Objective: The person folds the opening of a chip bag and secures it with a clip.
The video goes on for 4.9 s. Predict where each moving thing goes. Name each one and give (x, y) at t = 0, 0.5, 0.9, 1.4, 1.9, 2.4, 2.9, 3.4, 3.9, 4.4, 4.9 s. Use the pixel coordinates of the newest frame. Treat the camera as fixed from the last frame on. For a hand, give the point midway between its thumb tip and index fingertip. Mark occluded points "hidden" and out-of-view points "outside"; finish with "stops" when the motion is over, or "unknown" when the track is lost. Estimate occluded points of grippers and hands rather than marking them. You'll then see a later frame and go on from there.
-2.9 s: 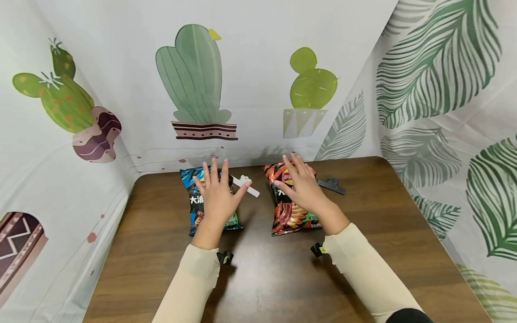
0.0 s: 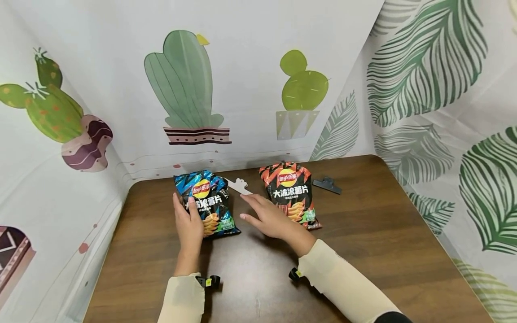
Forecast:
blue chip bag: (207, 205) (206, 206) (210, 207) (214, 209) (219, 211) (226, 212) (226, 213) (226, 213) (228, 214) (228, 216) (229, 219)
left hand: (183, 195) (185, 197) (187, 198) (192, 199) (199, 202) (201, 201) (206, 203) (205, 205) (208, 205) (210, 206) (197, 201)

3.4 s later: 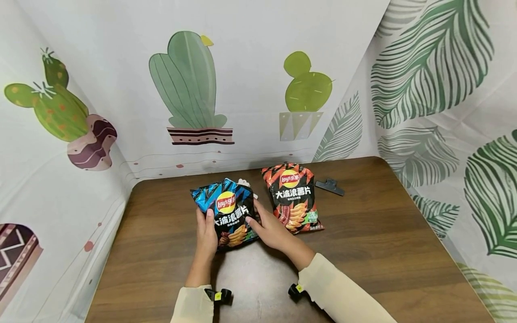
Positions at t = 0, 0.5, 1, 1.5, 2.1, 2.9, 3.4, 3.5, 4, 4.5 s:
left hand: (208, 205) (210, 205) (213, 206) (200, 201) (209, 185) (227, 195) (224, 194) stops

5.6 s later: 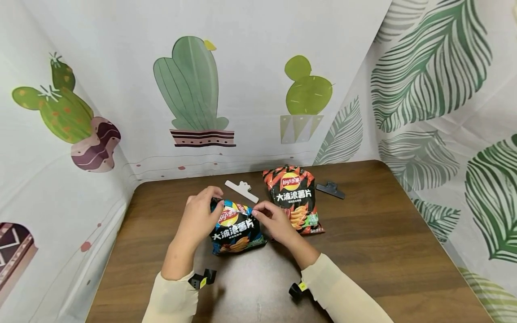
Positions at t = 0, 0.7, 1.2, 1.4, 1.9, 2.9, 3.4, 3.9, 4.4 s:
blue chip bag: (234, 226) (233, 227) (232, 227) (232, 227) (231, 229) (227, 231) (224, 230) stops
left hand: (224, 199) (222, 201) (223, 201) (222, 202) (220, 203) (218, 204) (215, 204) stops
right hand: (254, 214) (253, 214) (253, 216) (253, 215) (249, 209) (246, 197) (246, 193) (246, 189) (245, 187)

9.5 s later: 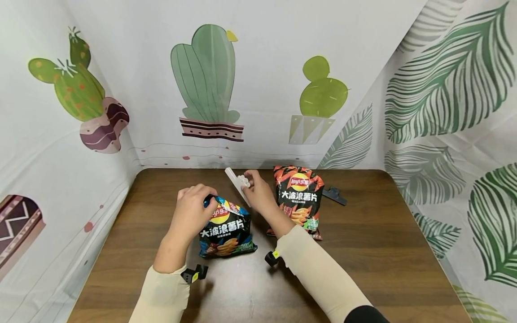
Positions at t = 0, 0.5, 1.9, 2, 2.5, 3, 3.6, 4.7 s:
white bag clip: (238, 184) (238, 189) (238, 198) (238, 198) (240, 199) (240, 200) stops
right hand: (244, 180) (245, 181) (243, 192) (243, 193) (247, 193) stops

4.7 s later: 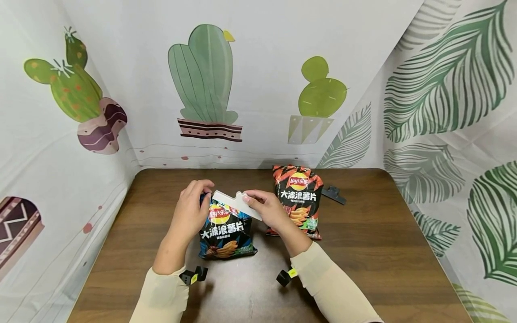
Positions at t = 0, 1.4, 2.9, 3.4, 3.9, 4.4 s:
left hand: (213, 190) (209, 190) (211, 186) (195, 193) (206, 203) (209, 203)

